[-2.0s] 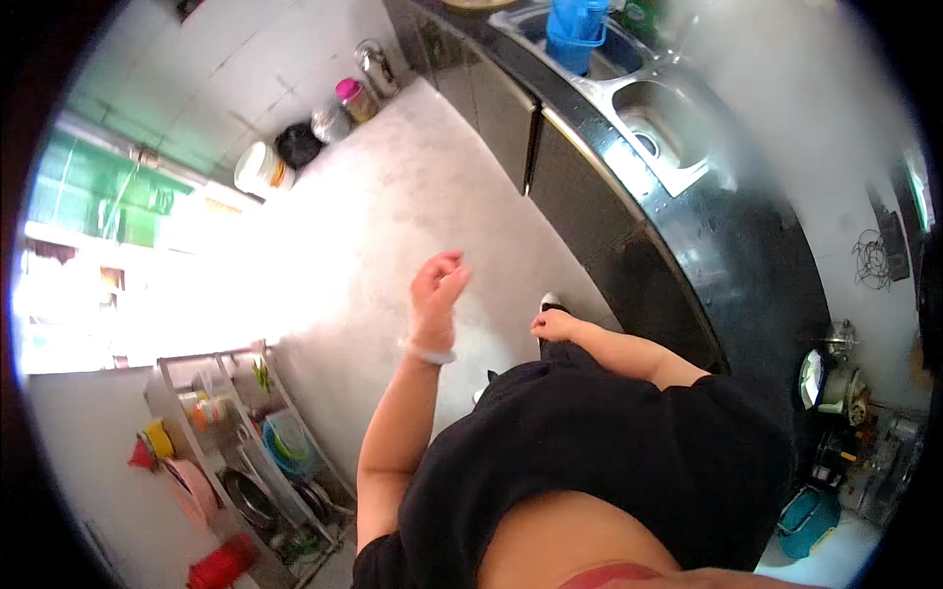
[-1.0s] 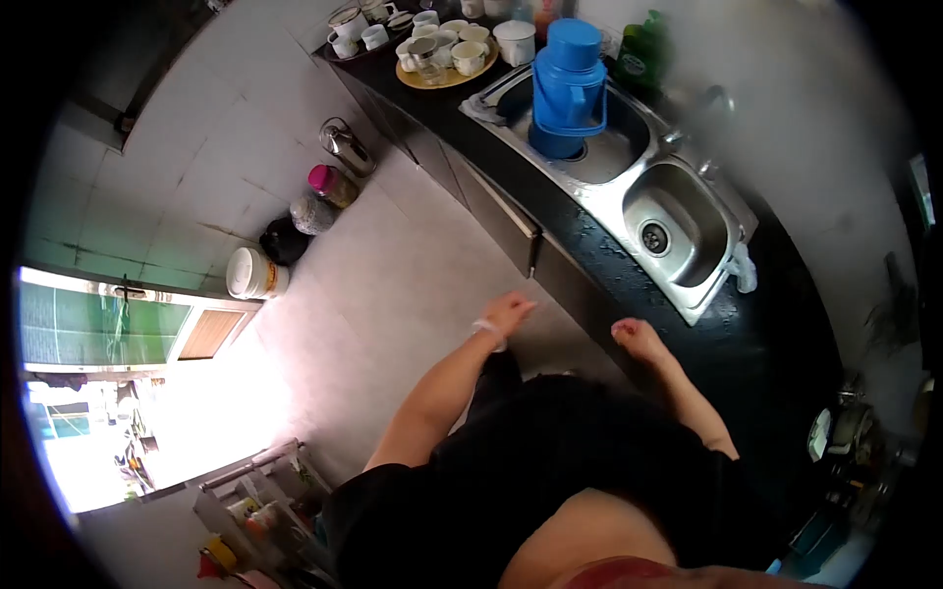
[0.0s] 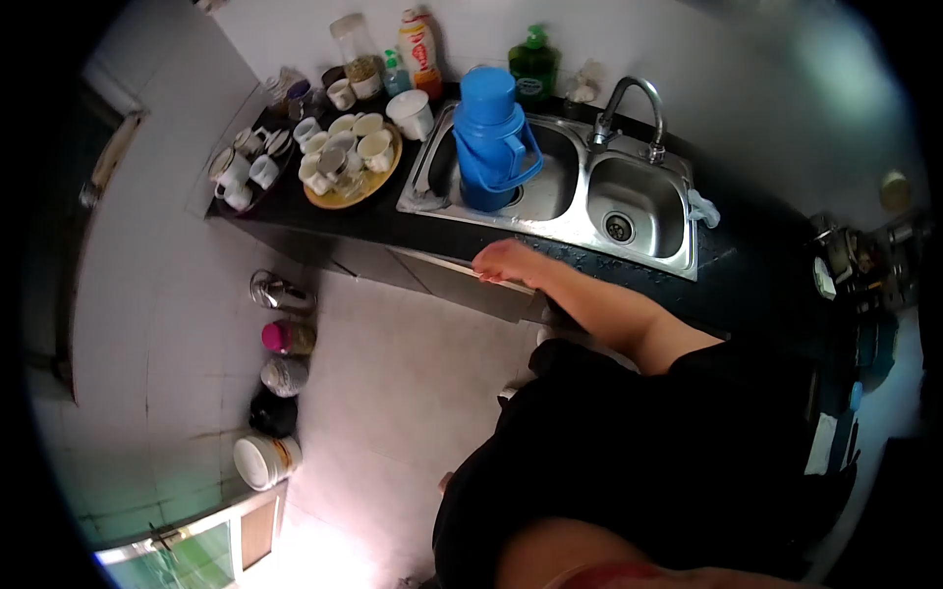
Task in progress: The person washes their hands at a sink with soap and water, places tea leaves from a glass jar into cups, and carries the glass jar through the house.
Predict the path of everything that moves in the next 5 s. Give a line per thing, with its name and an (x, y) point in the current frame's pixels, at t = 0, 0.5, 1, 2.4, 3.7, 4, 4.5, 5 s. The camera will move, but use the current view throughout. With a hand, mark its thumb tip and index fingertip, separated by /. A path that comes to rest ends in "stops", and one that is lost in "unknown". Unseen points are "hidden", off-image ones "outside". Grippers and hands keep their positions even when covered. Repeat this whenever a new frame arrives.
left hand: (453, 475)/(449, 475) (408, 210)/(401, 203) (523, 35)/(535, 14) (624, 141)/(624, 140) (710, 123)/(716, 126) (727, 136)/(730, 135) (728, 146)/(724, 126) (731, 148)/(737, 149)
right hand: (483, 262)/(478, 271) (601, 84)/(579, 81) (583, 39)/(563, 43) (672, 212)/(664, 211) (703, 147)/(723, 129) (729, 150)/(734, 129) (727, 158)/(717, 142) (730, 165)/(712, 154)

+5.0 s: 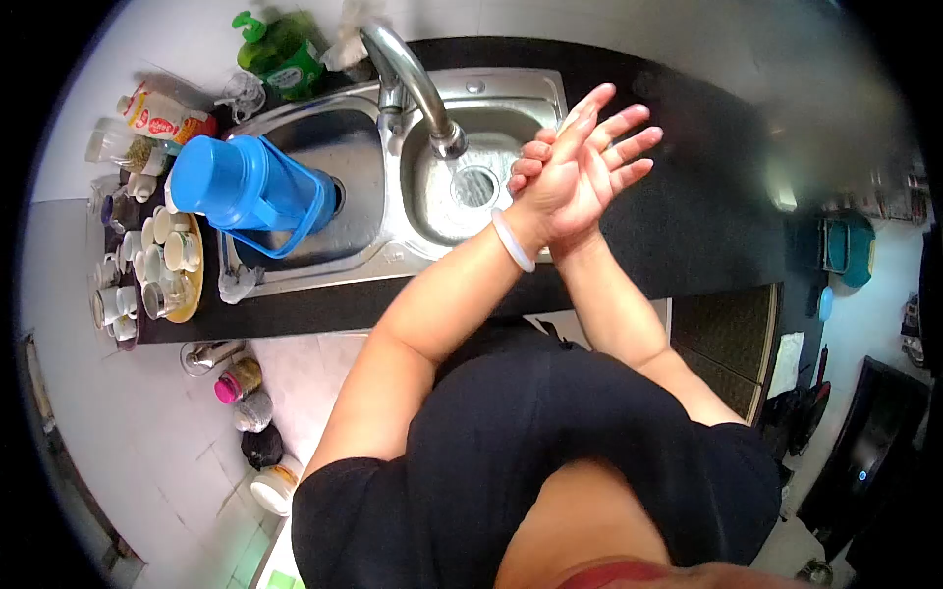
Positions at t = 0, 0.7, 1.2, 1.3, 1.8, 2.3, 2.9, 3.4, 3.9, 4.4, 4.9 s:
left hand: (585, 110)/(609, 92) (453, 156)/(479, 157) (459, 148)/(481, 155) (450, 143)/(476, 149) (444, 147)/(455, 150) (463, 159)/(473, 158) (466, 163)/(477, 161) (463, 146)/(484, 131) (486, 124)/(480, 126) (469, 145)/(502, 155) (471, 132)/(498, 153)
right hand: (592, 130)/(544, 128) (450, 176)/(444, 179) (447, 138)/(443, 136) (461, 140)/(441, 144) (443, 157)/(440, 152) (460, 165)/(466, 143) (459, 165)/(457, 153) (497, 124)/(464, 124) (461, 150)/(437, 150) (475, 112)/(465, 127) (467, 154)/(460, 161)

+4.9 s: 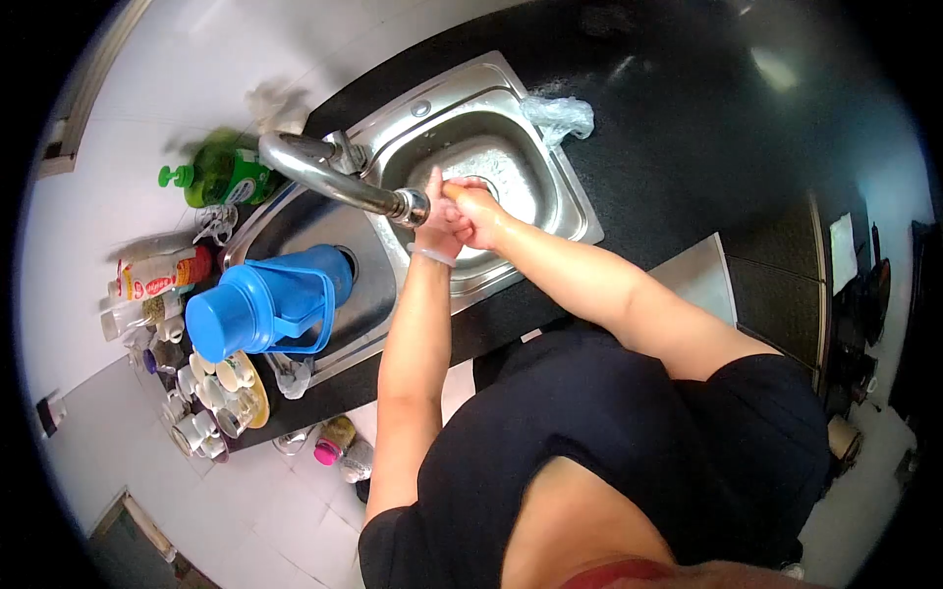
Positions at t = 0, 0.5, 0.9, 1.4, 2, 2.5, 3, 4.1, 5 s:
left hand: (432, 171)/(468, 178) (421, 182)/(439, 162) (412, 187)/(433, 164) (401, 203)/(422, 167) (484, 229)/(490, 217) (381, 196)/(379, 201) (378, 184)/(371, 184) (483, 290)/(474, 268) (489, 371)/(499, 331)
right hand: (440, 190)/(437, 200) (413, 196)/(425, 170) (417, 178)/(414, 176) (458, 160)/(433, 167) (420, 201)/(412, 213) (467, 225)/(458, 203) (495, 224)/(495, 201) (503, 179)/(488, 169) (672, 138)/(608, 114)

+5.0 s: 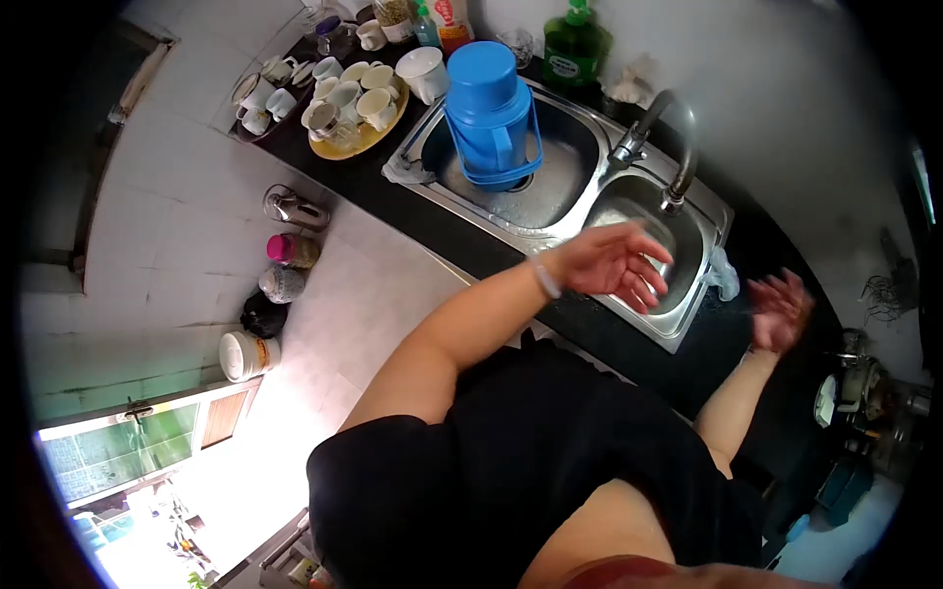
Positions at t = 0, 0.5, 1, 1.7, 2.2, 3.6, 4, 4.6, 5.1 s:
clear glass mug: (330, 127) (330, 127) (331, 124) (341, 156) (515, 223) (655, 241) (666, 257) (652, 241) (659, 233)
round metal mug lid: (321, 118) (321, 118) (322, 117) (328, 150) (463, 162) (647, 256) (659, 272) (663, 267) (662, 259)
left hand: (644, 304)/(655, 299) (427, 277)/(430, 245) (323, 332)/(317, 324) (294, 181)/(285, 137) (474, 160)/(499, 133) (641, 228)/(649, 232) (666, 242)/(683, 236) (637, 246)/(634, 244) (653, 227)/(666, 217)
right hand: (802, 309)/(788, 279) (524, 277)/(535, 268) (338, 146)/(353, 131) (348, 168)/(352, 177) (515, 255)/(508, 264) (658, 248)/(640, 247) (660, 260)/(654, 272) (664, 254)/(663, 270) (668, 247)/(656, 255)

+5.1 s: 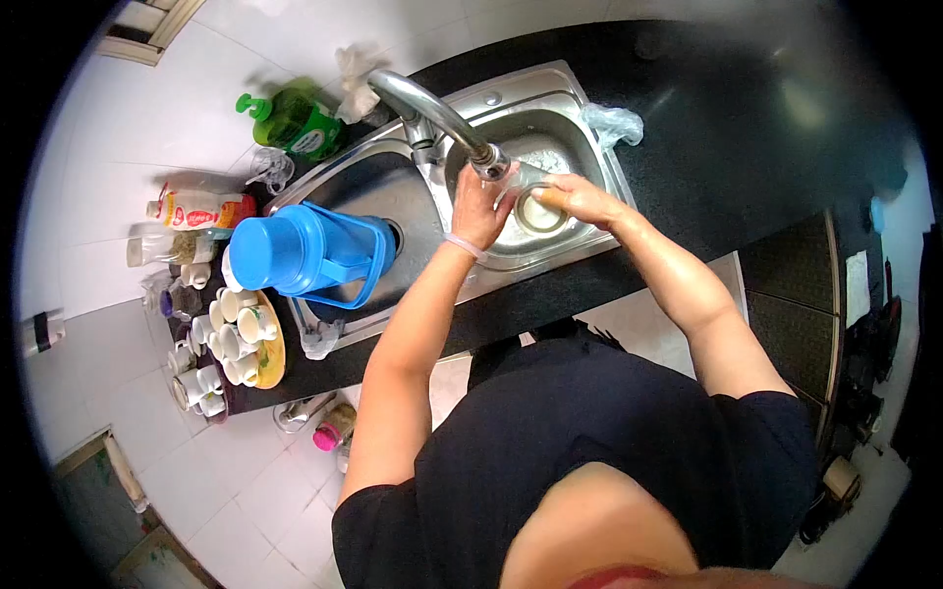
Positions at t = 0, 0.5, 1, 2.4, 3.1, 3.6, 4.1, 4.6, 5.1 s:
clear glass mug: (516, 183) (511, 199) (537, 180) (607, 139) (594, 196) (307, 390) (246, 400) (264, 382) (260, 386)
round metal mug lid: (541, 209) (519, 219) (492, 203) (506, 225) (450, 322) (309, 399) (294, 454) (244, 424) (237, 400)
left hand: (505, 186)/(505, 163) (513, 197)/(494, 188) (493, 198)/(494, 193) (490, 209)/(502, 191) (461, 351)/(463, 331) (315, 405)/(296, 389) (287, 464)/(291, 462) (246, 415)/(241, 432) (242, 396)/(231, 406)
right hand: (534, 190)/(535, 203) (514, 184)/(508, 198) (542, 195)/(557, 198) (623, 161)/(619, 155) (608, 198)/(615, 191) (321, 376)/(337, 372) (252, 389)/(251, 383) (294, 373)/(278, 376) (303, 378)/(284, 368)

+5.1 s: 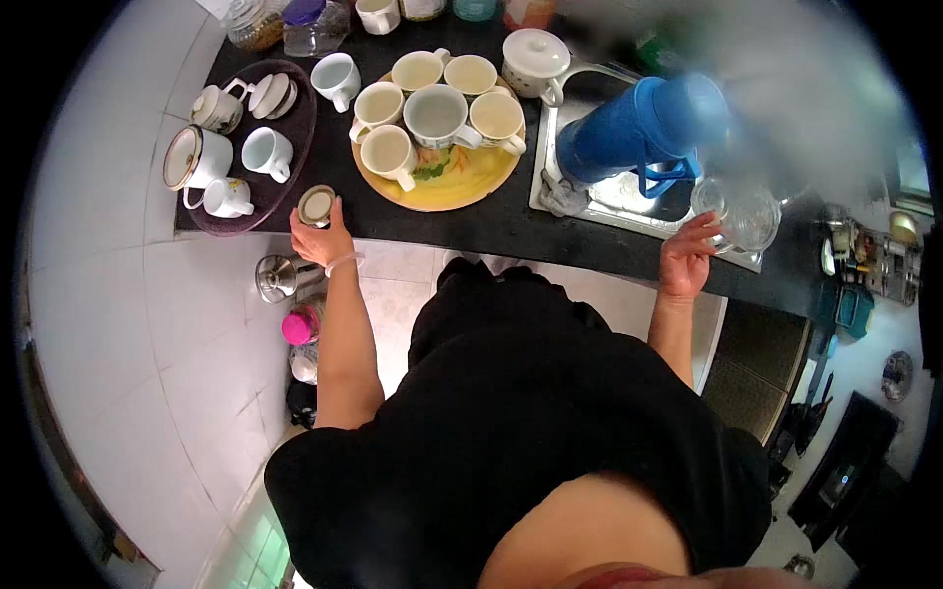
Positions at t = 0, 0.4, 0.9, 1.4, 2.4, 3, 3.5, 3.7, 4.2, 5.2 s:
clear glass mug: (735, 214) (541, 155) (450, 172) (441, 167) stops
left hand: (340, 200)/(296, 209) (334, 210)/(289, 218) (384, 233)/(364, 219) (412, 200)/(406, 188) (402, 174)/(408, 180) (329, 177)/(324, 176) (265, 187)/(263, 187) (274, 188)/(272, 187) (301, 149)/(299, 143) (548, 30)/(521, 16)
right hand: (708, 230)/(708, 210) (596, 186)/(571, 196) (485, 182)/(473, 186) (487, 169)/(484, 170) (511, 147)/(513, 149) (543, 92)/(550, 98) (564, 128)/(570, 119) (568, 162)/(572, 153) (556, 165)/(558, 160) (586, 216)/(584, 213)

